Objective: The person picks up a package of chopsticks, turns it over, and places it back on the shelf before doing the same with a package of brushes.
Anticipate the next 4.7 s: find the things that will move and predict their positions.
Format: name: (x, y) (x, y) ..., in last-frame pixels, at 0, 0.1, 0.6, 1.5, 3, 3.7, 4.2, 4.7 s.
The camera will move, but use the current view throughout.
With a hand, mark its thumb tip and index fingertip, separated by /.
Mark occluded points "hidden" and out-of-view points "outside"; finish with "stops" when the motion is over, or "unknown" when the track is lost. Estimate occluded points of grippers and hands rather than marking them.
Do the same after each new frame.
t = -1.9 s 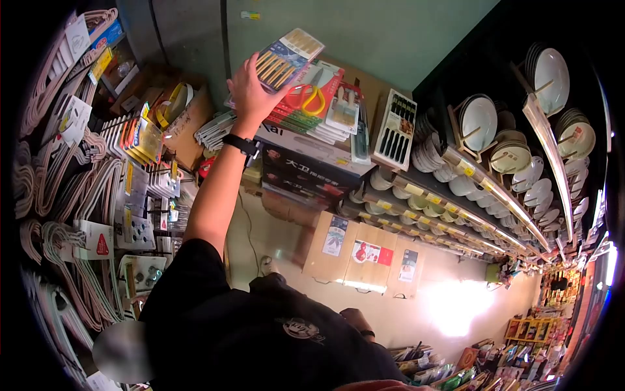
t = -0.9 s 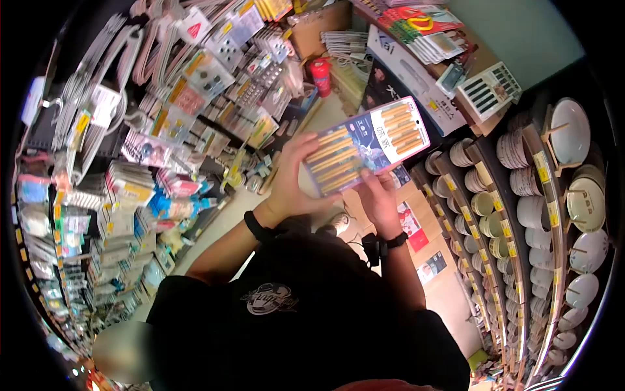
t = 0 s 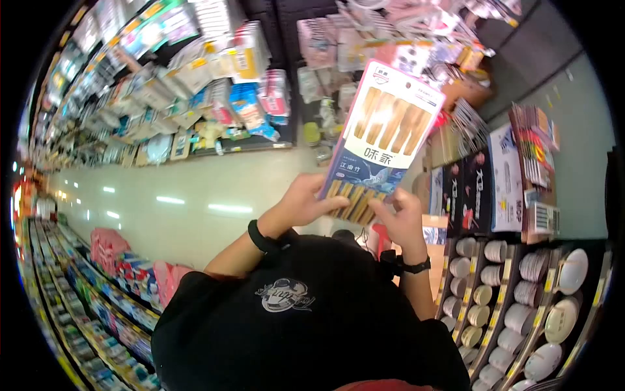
pink-edged package of bamboo chopsticks: (381, 142) (306, 280) (199, 271) (96, 155) (73, 193) (64, 176) (60, 191) (48, 197)
left hand: (345, 206)/(349, 187) (298, 225)/(304, 205) (182, 248)/(180, 229) (106, 178)/(108, 175) (77, 201)/(78, 199) (61, 186)/(60, 186) (61, 196)/(60, 195) (54, 203)/(54, 202)
right hand: (369, 209)/(370, 194) (320, 222)/(321, 207) (199, 237)/(196, 227) (111, 161)/(111, 162) (79, 188)/(80, 189) (60, 177)/(60, 180) (60, 187)/(59, 189) (54, 194)/(54, 194)

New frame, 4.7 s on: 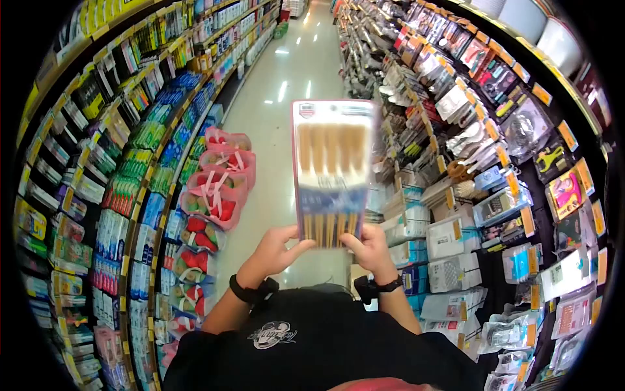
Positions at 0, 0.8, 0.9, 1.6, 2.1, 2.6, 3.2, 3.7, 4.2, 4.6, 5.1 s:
pink-edged package of bamboo chopsticks: (332, 176) (277, 124) (271, 102) (318, 112) (314, 59) (328, 48) (348, 38) (361, 53) (361, 47) (390, 59) (404, 67)
left hand: (309, 251)/(311, 239) (262, 150)/(262, 142) (269, 132)/(269, 126) (297, 79)/(301, 76) (302, 55)/(304, 54) (318, 46)/(321, 48) (345, 38)/(347, 37) (360, 37)/(363, 38) (364, 38)/(368, 37) (374, 42)/(379, 44) (387, 52)/(391, 54)
right hand: (340, 248)/(340, 235) (283, 148)/(280, 143) (287, 126)/(282, 123) (313, 78)/(309, 74) (314, 61)/(314, 60) (328, 50)/(326, 52) (352, 44)/(351, 44) (366, 45)/(365, 44) (370, 39)/(371, 40) (374, 52)/(376, 55) (392, 57)/(395, 59)

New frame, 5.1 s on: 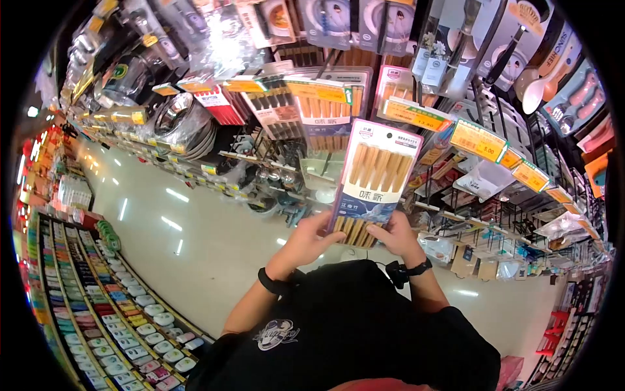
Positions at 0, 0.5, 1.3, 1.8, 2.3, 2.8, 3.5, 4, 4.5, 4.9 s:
pink-edged package of bamboo chopsticks: (374, 183) (394, 169) (404, 173) (410, 178) (415, 163) (366, 121) (360, 109) hidden hidden hidden
left hand: (341, 234)/(342, 216) (368, 217)/(369, 201) (353, 208)/(355, 196) (357, 201)/(358, 191) (360, 187)/(362, 178) (368, 167)/(362, 162) (384, 269)/(379, 265) (412, 283)/(407, 276) (482, 289)/(478, 286) (491, 300)/(488, 298)
right hand: (368, 228)/(366, 213) (395, 215)/(394, 201) (382, 208)/(385, 201) (383, 207)/(392, 193) (388, 196)/(398, 184) (384, 249)/(388, 239) (398, 338)/(393, 337) (395, 352)/(391, 352) (462, 363)/(458, 361) (441, 371)/(437, 372)

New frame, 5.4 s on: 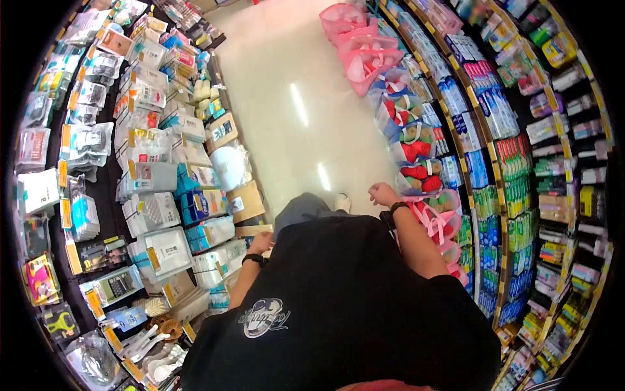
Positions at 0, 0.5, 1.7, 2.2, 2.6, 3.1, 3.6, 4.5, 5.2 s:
left hand: (274, 235)/(274, 237) (271, 195)/(267, 198) (231, 94)/(232, 98) (229, 53)/(230, 58) (210, 41)/(210, 43) (205, 16)/(206, 18) outside outside outside
right hand: (370, 190)/(369, 194) (383, 152)/(383, 157) (319, 37)/(320, 43) (270, 5)/(271, 8) outside outside outside outside outside

